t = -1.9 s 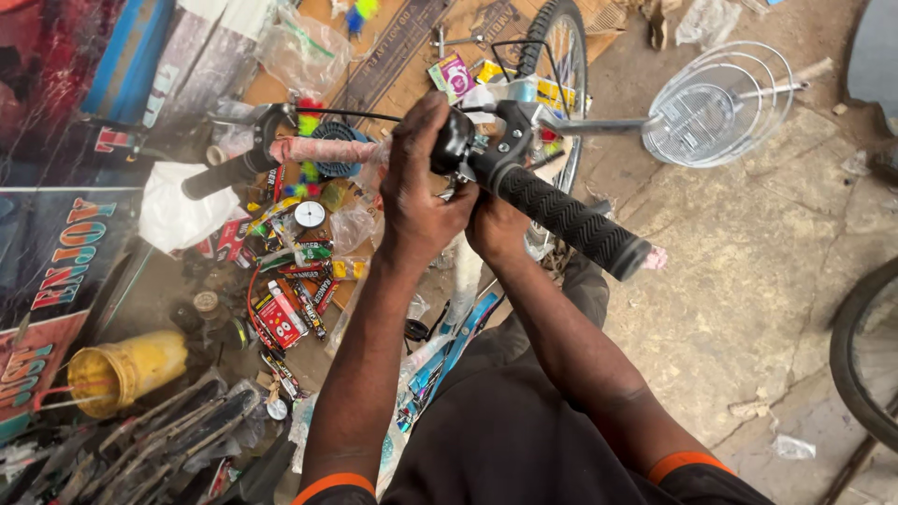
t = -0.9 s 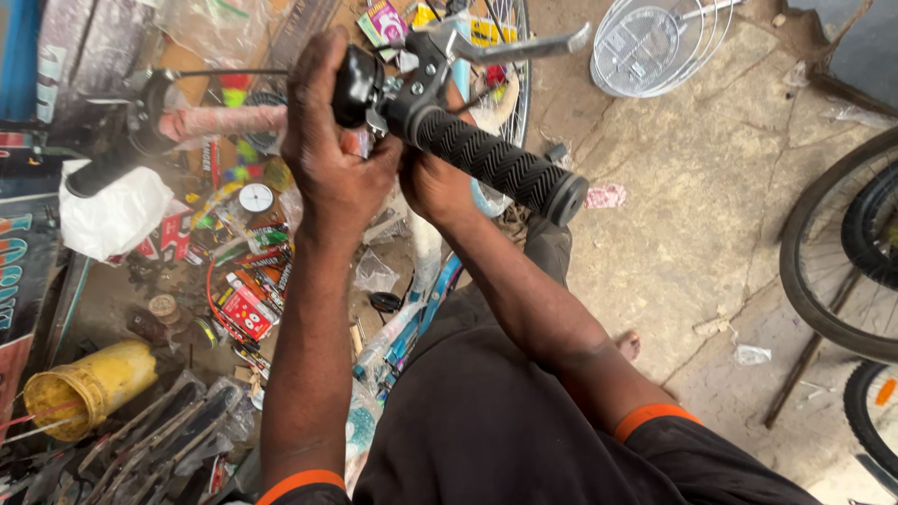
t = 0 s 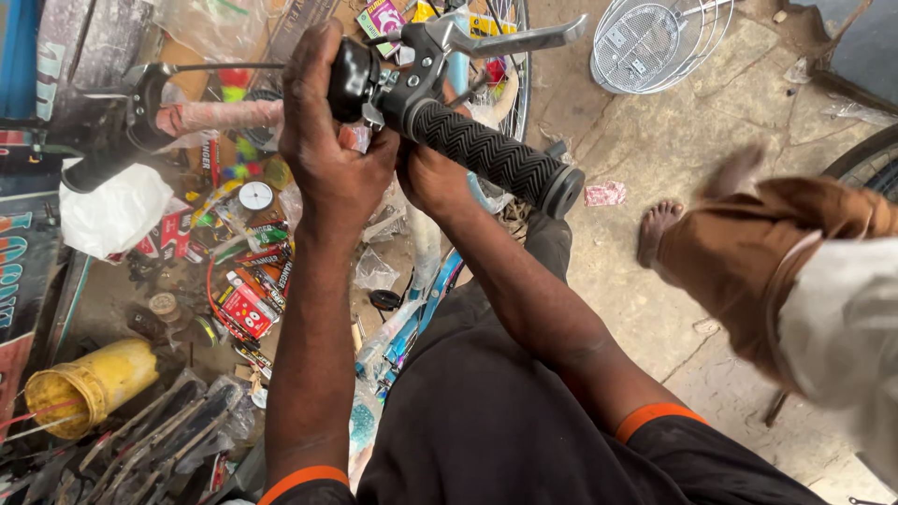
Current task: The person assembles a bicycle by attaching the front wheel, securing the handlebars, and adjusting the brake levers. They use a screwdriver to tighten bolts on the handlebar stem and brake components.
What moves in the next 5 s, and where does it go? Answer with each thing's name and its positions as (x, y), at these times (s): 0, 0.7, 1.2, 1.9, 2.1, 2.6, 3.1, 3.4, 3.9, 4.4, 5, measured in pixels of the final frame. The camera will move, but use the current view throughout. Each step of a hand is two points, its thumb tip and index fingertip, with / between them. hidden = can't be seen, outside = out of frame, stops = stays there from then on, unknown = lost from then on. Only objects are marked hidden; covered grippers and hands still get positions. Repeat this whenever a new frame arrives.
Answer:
light blue bicycle: (424, 238) (398, 219) (391, 218) (378, 225) (379, 226) (364, 224) (377, 193) (395, 201) (404, 192) (410, 192) (409, 186)
black bicycle bell: (351, 80) (346, 73) (352, 64) (359, 49) (356, 47) (345, 55) (335, 61) (348, 46) (336, 14) (341, 22) (343, 22)
red screwdriver: hidden hidden (395, 175) (374, 197) (374, 192) (466, 293) (531, 201) (520, 167) (498, 146) (504, 159) (513, 144)
left hand: (384, 100)/(324, 33) (391, 96)/(314, 21) (377, 102)/(314, 9) (370, 98)/(327, 1) (366, 99)/outside (383, 95)/(303, 9) (369, 83)/(290, 18) (377, 76)/outside (374, 60)/outside stops
right hand: (400, 100)/(400, 79) (410, 98)/(413, 64) (406, 108)/(405, 106) (405, 99)/(398, 106) (410, 107)/(407, 120) (429, 216)/(435, 232) (546, 228)/(546, 189) (534, 196)/(537, 169) (516, 180)/(525, 142) (524, 173)/(516, 150) (526, 158)/(521, 134)

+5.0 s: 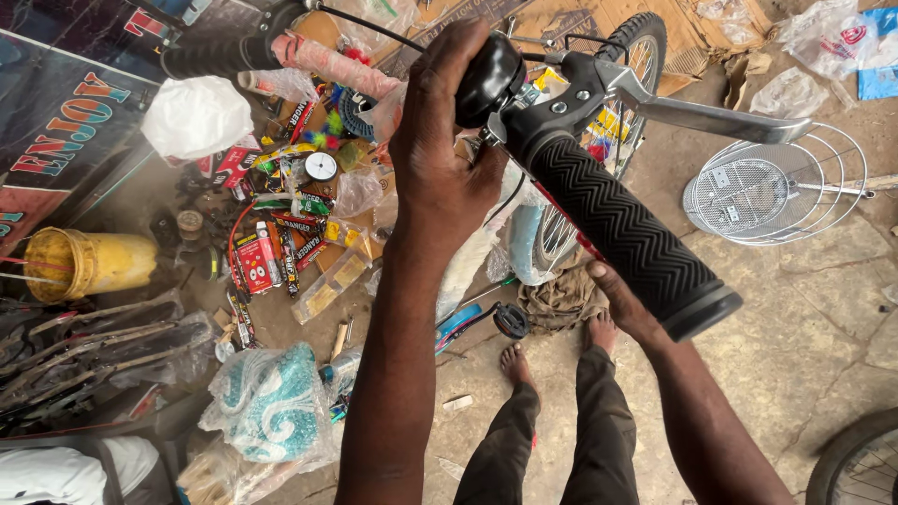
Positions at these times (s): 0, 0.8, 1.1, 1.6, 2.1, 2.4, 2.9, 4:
light blue bicycle: (470, 255) (473, 247) (468, 238) (475, 210) (489, 229) (485, 226) (466, 226) (402, 243)
black bicycle bell: (488, 80) (487, 74) (487, 68) (476, 61) (463, 87) (466, 94) (451, 111) (442, 93)
red screwdriver: (585, 244) hidden hidden hidden hidden hidden hidden (675, 291)
left hand: (501, 123)/(471, 42) (498, 111)/(467, 37) (500, 107)/(466, 34) (486, 106)/(461, 11) (482, 127)/(448, 41) (475, 132)/(450, 48) (470, 145)/(434, 72) (430, 147)/(507, 131)
right hand: (591, 265)/(597, 238) (509, 101)/(493, 104) (501, 112)/(490, 117) (536, 204)/(526, 197) (597, 254)/(584, 242) (580, 268)/(572, 256) (587, 255)/(580, 233) (678, 268)/(647, 277)

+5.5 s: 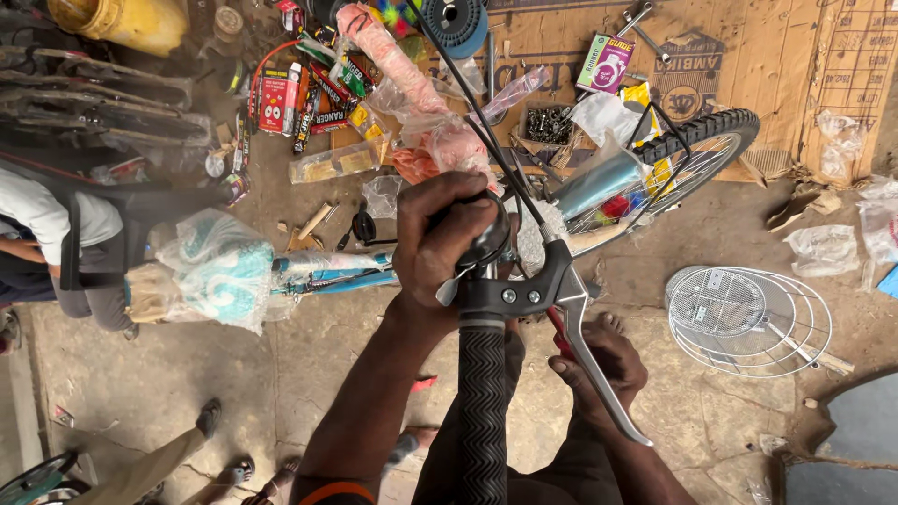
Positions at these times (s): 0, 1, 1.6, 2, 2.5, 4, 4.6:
light blue bicycle: (470, 231) (484, 233) (488, 242) (482, 250) (482, 253) (473, 259) (465, 259)
black bicycle bell: (478, 229) (490, 225) (477, 214) (471, 202) (480, 207) (471, 209) (461, 206)
red screwdriver: (561, 334) (544, 343) (546, 335) (542, 318) (548, 312) (551, 313) (547, 320)
left hand: (521, 231)/(484, 206) (532, 237)/(497, 207) (528, 225)/(475, 195) (521, 212)/(467, 187) (512, 218)/(474, 187) (526, 206)/(462, 184) (487, 201)/(456, 179)
right hand: (556, 366)/(582, 337) (548, 351)/(554, 319) (541, 353)/(551, 325) (536, 361)/(559, 325) (554, 349)/(569, 325) (554, 348)/(566, 328) (570, 353)/(565, 328)

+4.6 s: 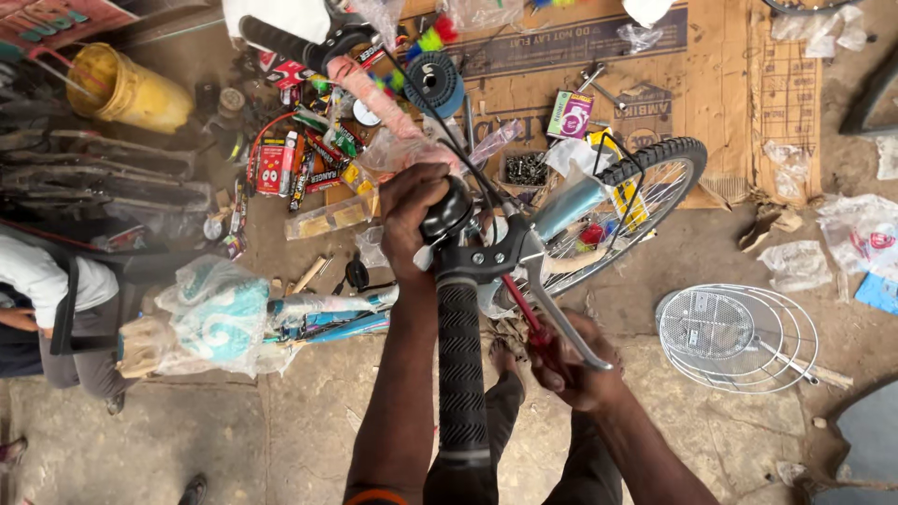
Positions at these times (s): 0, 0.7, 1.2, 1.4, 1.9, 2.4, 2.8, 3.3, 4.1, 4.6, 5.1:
light blue bicycle: (452, 252) (459, 236) (473, 276) (410, 301) (436, 292) (411, 282) (459, 237) (481, 228) hidden hidden (459, 235)
black bicycle bell: (446, 208) (446, 189) (456, 204) (435, 238) (393, 303) (406, 324) (458, 316) (458, 326) hidden hidden hidden
red screwdriver: (532, 320) (531, 313) (568, 336) (659, 334) (661, 295) (631, 259) (668, 195) (641, 185) (620, 235) (653, 228) hidden
large flat steel wrench: hidden hidden hidden hidden hidden hidden hidden hidden (618, 213) (615, 209) (654, 177)
left hand: (467, 204)/(441, 185) (479, 192)/(439, 170) (467, 256)/(454, 209) (421, 306)/(482, 273) (352, 409)/(372, 359) (395, 377)/(387, 339) (452, 361)/(437, 351) (461, 361)/(437, 344) unknown
right hand: (554, 347)/(549, 327) (567, 319)/(535, 324) (579, 376)/(570, 356) (654, 354)/(652, 344) (650, 315)/(649, 318) (625, 284)/(626, 281) (664, 217)/(663, 216) (648, 202)/(651, 202) (624, 236)/(625, 230) (609, 220)/(612, 199) (672, 185)/(677, 184)

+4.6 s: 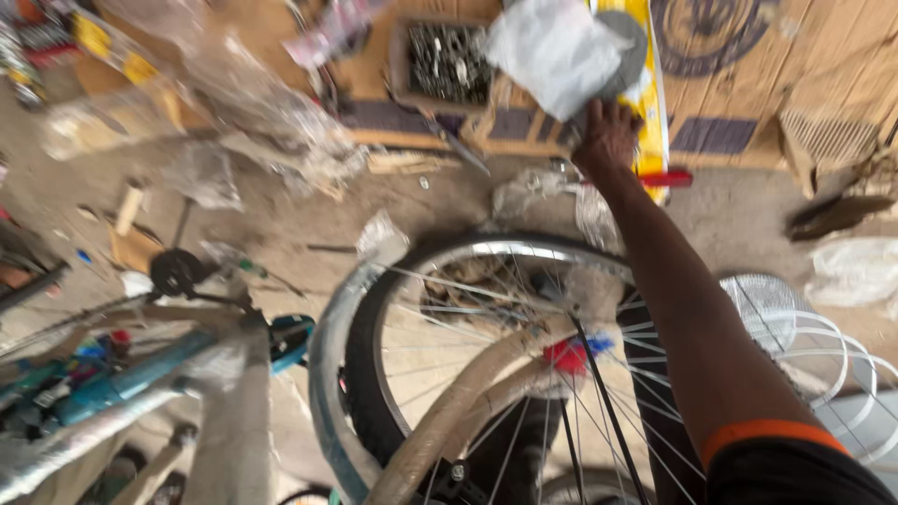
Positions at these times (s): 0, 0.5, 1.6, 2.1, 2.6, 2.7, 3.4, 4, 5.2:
large flat steel wrench: (592, 129) (745, 116) hidden hidden hidden hidden hidden hidden hidden
right hand: (576, 150)/(590, 104) (799, 159)/(806, 148) unknown

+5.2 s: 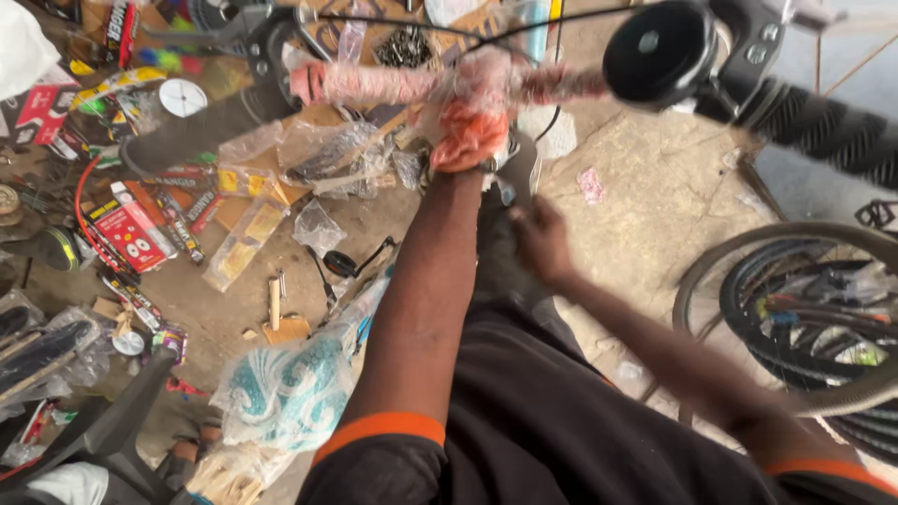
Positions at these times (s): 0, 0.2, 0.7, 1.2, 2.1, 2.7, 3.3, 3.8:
light blue bicycle: (470, 182) (477, 187) (472, 192) (463, 183) (471, 185) (478, 188) (477, 203) (479, 201)
black bicycle bell: (659, 53) (615, 41) (605, 40) (623, 62) (614, 61) (589, 40) (627, 33) (640, 34)
large flat steel wrench: (525, 217) (508, 217) (586, 169) (573, 173) (557, 212) (550, 207) (550, 226) (566, 219)
left hand: (504, 76)/(502, 68) (509, 80)/(508, 72) (515, 84)/(517, 76) (509, 89)/(509, 82) (500, 83)/(501, 76) (510, 98)/(513, 93) (514, 90)/(517, 88) (511, 100)/(514, 97)
right hand: (515, 208)/(520, 209) (502, 216)/(504, 218) (557, 167)/(555, 180) (548, 178)/(551, 184) (570, 249)/(562, 247) (561, 261)/(553, 250) (562, 246)/(553, 244) (558, 230)/(548, 217)

